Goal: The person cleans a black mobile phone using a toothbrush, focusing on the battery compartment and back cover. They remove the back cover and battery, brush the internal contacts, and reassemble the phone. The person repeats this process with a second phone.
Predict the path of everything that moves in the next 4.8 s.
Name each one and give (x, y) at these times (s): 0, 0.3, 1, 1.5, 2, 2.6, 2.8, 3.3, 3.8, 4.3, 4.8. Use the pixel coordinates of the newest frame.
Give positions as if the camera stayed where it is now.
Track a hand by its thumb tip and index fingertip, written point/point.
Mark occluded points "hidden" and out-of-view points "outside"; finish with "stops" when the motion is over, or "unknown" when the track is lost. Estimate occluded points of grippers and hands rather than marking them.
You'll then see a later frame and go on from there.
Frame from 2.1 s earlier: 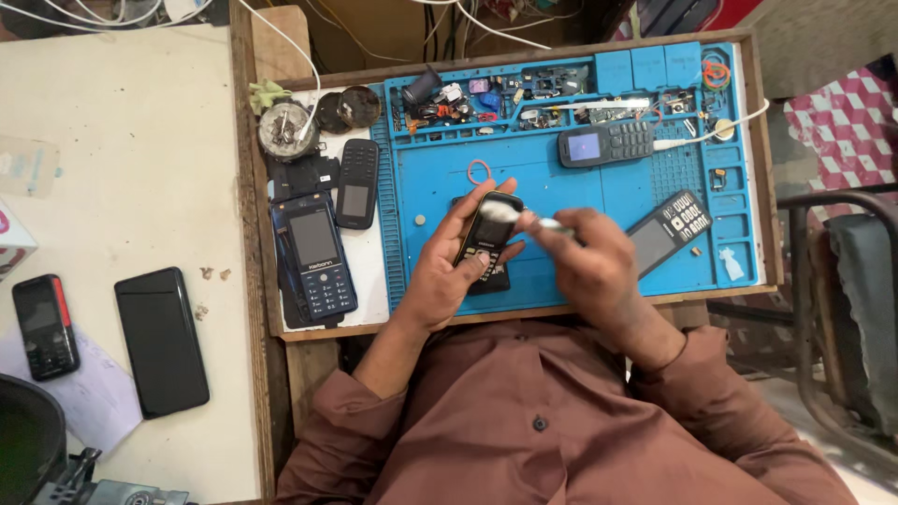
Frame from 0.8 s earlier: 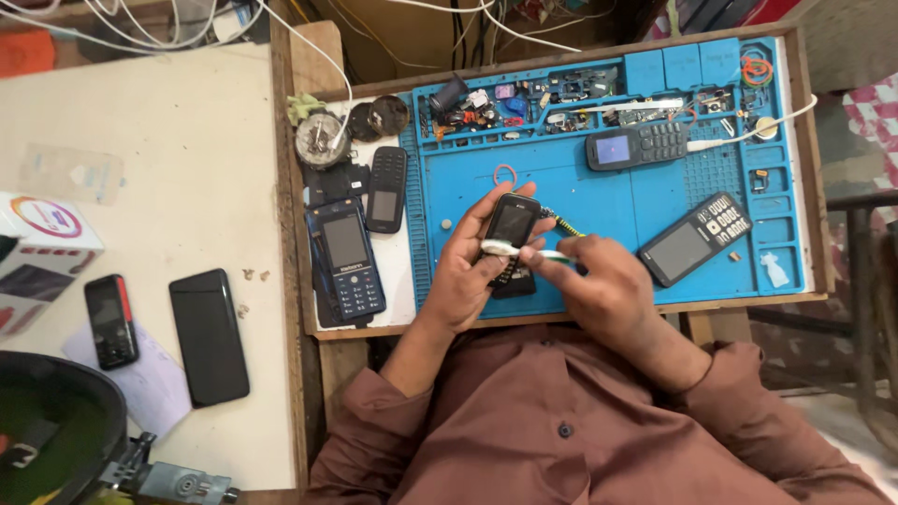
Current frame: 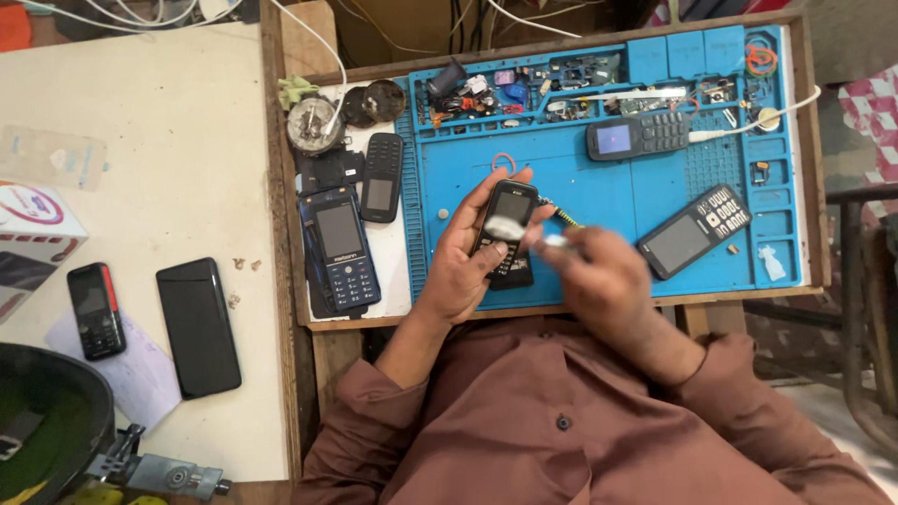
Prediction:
small black keypad phone with yellow trim: (502, 229) (505, 226) (504, 219) (507, 217) (504, 215) (500, 228) (493, 230) (496, 234) (493, 227) (469, 216) (470, 200)
white and green toothbrush: (561, 243) (562, 241) (554, 240) (556, 240) (579, 217) (584, 224) (573, 228) (563, 238) (552, 248) (611, 202) (583, 206)
left hand: (511, 244)/(504, 171) (507, 241)/(502, 167) (510, 237)/(491, 170) (508, 234)/(491, 168) (505, 235)/(488, 169) (511, 252)/(510, 181) (507, 249)/(503, 181) (508, 252)/(510, 183) (498, 246)/(504, 178) (465, 225)/(455, 172) (470, 210)/(447, 175)
right hand: (568, 252)/(535, 238) (566, 251)/(538, 238) (555, 253)/(541, 241) (560, 255)/(543, 239) (583, 233)/(558, 205) (578, 227)/(554, 211) (563, 231)/(544, 219) (559, 238)/(537, 234) (557, 257)/(523, 244) (603, 207)/(587, 184) (589, 218)/(575, 197)

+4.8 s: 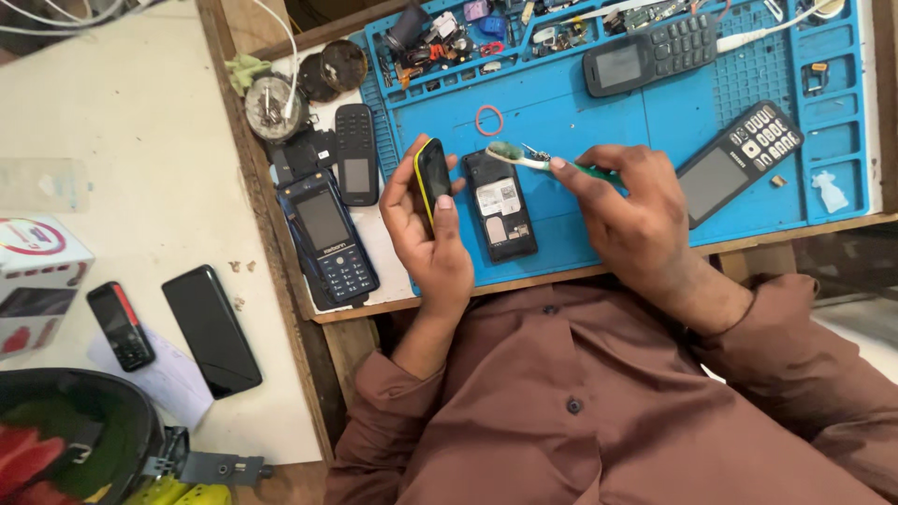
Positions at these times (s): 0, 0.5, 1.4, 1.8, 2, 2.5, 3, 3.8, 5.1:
small black keypad phone with yellow trim: (435, 188) (443, 182) (453, 186) (476, 177) stops
white and green toothbrush: (572, 168) (579, 153) (569, 148) (590, 148) (601, 142) stops
yellow and black screwdriver: (540, 156) (540, 156) (540, 156) (586, 177) (587, 173) (607, 161) (817, 197) hidden (791, 214)
black Samsung phone with silver keys: (734, 164) (734, 164) (734, 164) (734, 164) (734, 164) (734, 164) (751, 179) (818, 175) (730, 179)
left hand: (442, 195)/(411, 160) (452, 186)/(419, 151) (460, 200)/(440, 149) (481, 189)/(469, 148) (480, 185)/(474, 145) (486, 178)/(480, 141) (483, 177)/(479, 146) (491, 183)/(482, 149) (502, 185)/(491, 146)
right hand: (581, 182)/(557, 163) (584, 179)/(562, 155) (581, 189)/(564, 158) (576, 194)/(573, 160) (590, 195)/(575, 158) (637, 176)/(614, 144) (720, 230)/(838, 103) (896, 220)/(767, 125) outside/(706, 136)

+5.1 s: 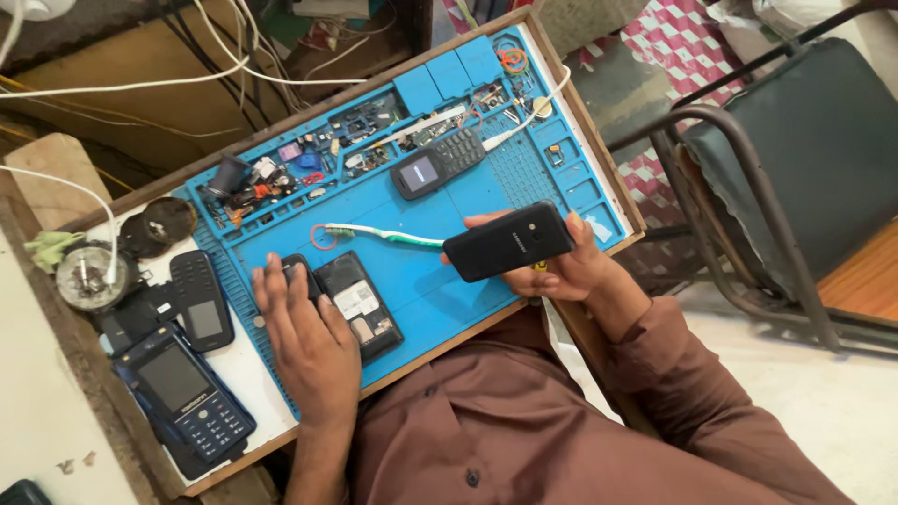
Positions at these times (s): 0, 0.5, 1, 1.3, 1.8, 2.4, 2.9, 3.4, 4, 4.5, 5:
white and green toothbrush: (400, 237) (400, 237) (400, 237) (400, 237) (409, 228) (419, 230) stops
yellow and black screwdriver: (539, 262) (544, 252) (494, 289) (476, 294) (472, 248) (481, 245) stops
black Samsung phone with silver keys: (508, 241) (508, 229) (458, 270) (418, 293) (341, 311) (345, 304) (364, 305) (366, 314) (376, 308) (398, 309) (397, 305)
left hand: (322, 298)/(299, 267) (328, 296)/(292, 262) (443, 343)/(386, 277) (417, 337)/(368, 274) (341, 343)/(309, 275) (309, 333)/(319, 266) (326, 337)/(339, 262) (337, 328)/(369, 291) (359, 321)/(357, 278) (366, 332)/(365, 280) (378, 324)/(367, 269)
right hand: (580, 203)/(467, 218) (571, 174)/(469, 215) (493, 213)/(435, 281) (462, 254)/(429, 297) (448, 262)/(433, 247) (447, 262)/(433, 243) (441, 307)/(413, 299) (439, 336)/(417, 318) (438, 331)/(416, 313) (444, 316)/(428, 306) (430, 322)/(414, 311)

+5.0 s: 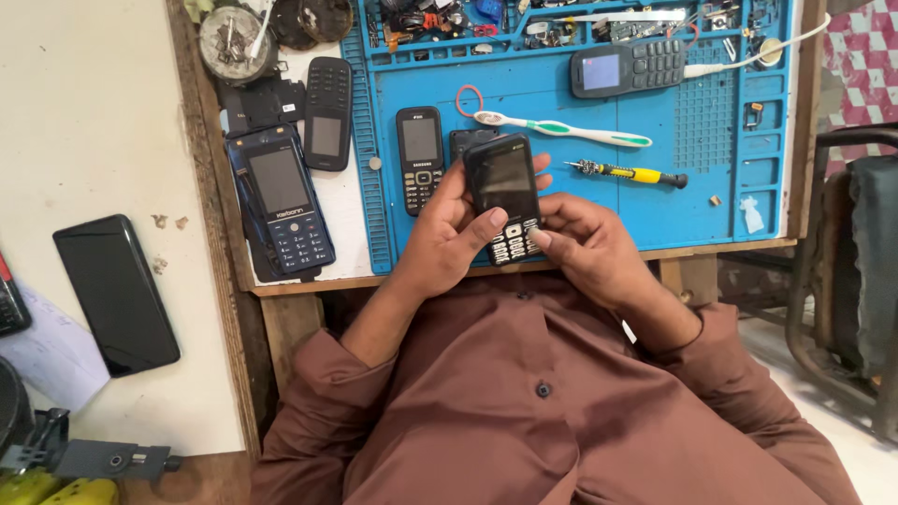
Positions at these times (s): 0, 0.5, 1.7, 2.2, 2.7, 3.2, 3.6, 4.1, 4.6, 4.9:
black Samsung phone with silver keys: (505, 201) (513, 200) (513, 195) (512, 196) (504, 197) (481, 205) (475, 205) (475, 203) (455, 191) (453, 192)
left hand: (505, 210)/(511, 146) (510, 215)/(519, 150) (512, 229)/(502, 134) (504, 230)/(507, 134) (517, 229)/(494, 126) (498, 225)/(480, 121) (487, 225)/(480, 119) (490, 224)/(483, 121) (436, 186)/(469, 123) (434, 187)/(467, 125)
right hand: (536, 233)/(521, 214) (544, 234)/(528, 217) (543, 231)/(529, 211) (540, 237)/(526, 211) (529, 248)/(524, 211) (522, 268)/(513, 230) (512, 276)/(507, 233) (515, 270)/(506, 237) (535, 252)/(531, 236) (545, 239)/(552, 234)

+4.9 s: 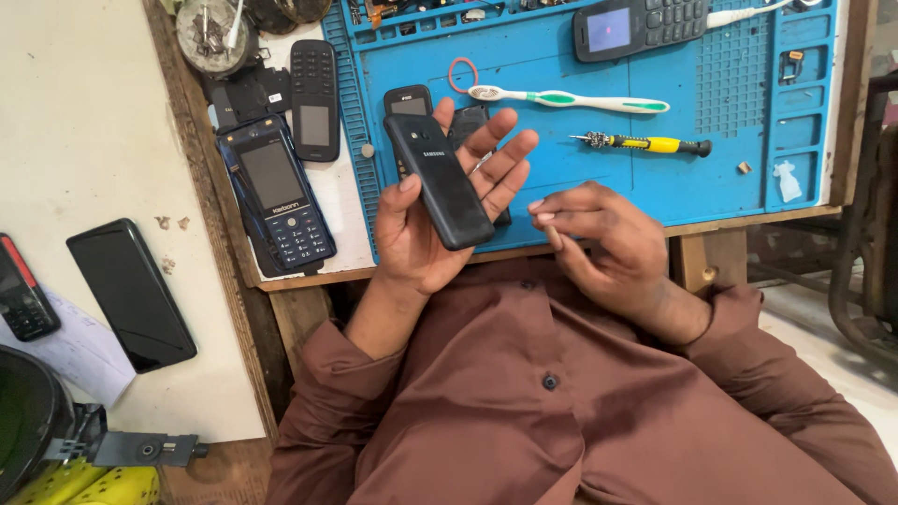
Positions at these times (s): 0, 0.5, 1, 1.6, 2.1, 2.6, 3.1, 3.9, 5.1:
black Samsung phone with silver keys: (439, 181) (468, 190) (470, 189) (465, 186) (470, 184) (470, 182) (489, 176) (469, 145) (477, 147)
left hand: (416, 178)/(451, 104) (461, 196)/(473, 113) (466, 195)/(472, 111) (482, 210)/(468, 110) (493, 211)/(470, 107) (497, 214)/(472, 105) (508, 211)/(495, 93) (475, 153)/(453, 53) (476, 156)/(489, 93)
right hand: (546, 223)/(551, 219) (519, 255)/(527, 237) (518, 257)/(526, 239) (519, 251)/(522, 240) (514, 252)/(525, 225) (516, 256)/(533, 210) (523, 260)/(527, 204) (509, 224)/(506, 196) (518, 224)/(519, 191)

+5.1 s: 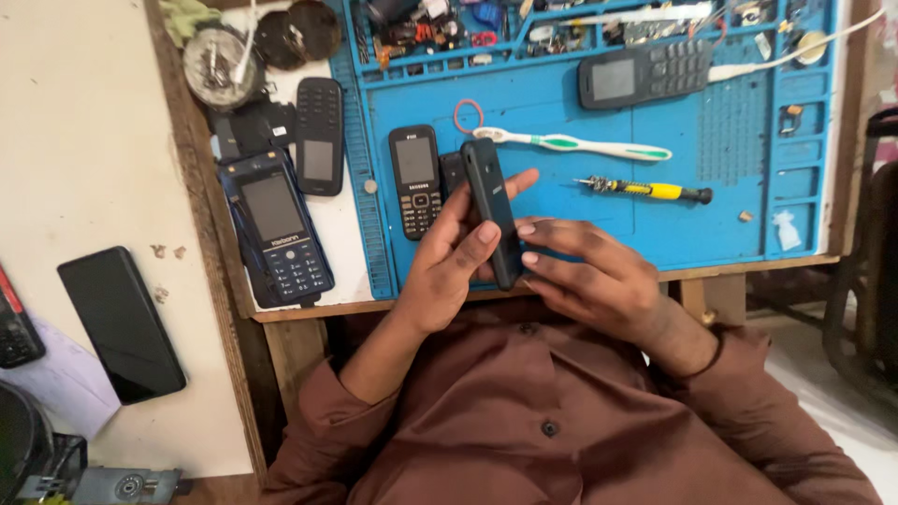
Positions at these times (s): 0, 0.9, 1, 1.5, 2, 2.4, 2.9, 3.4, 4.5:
black Samsung phone with silver keys: (491, 213) (493, 226) (494, 226) (507, 238) (496, 234) (495, 235) (498, 239) (499, 226) (517, 233)
left hand: (490, 223)/(501, 166) (502, 249)/(490, 183) (504, 250)/(490, 182) (523, 267)/(497, 190) (512, 258)/(497, 195) (514, 261)/(494, 193) (521, 267)/(487, 189) (529, 277)/(493, 188) (539, 283)/(507, 193)
right hand: (527, 281)/(529, 253) (526, 286)/(532, 260) (526, 286)/(530, 262) (535, 284)/(538, 255) (537, 310)/(533, 261) (536, 309)/(531, 265) (530, 304)/(530, 262) (534, 296)/(534, 248) (538, 282)/(544, 238)

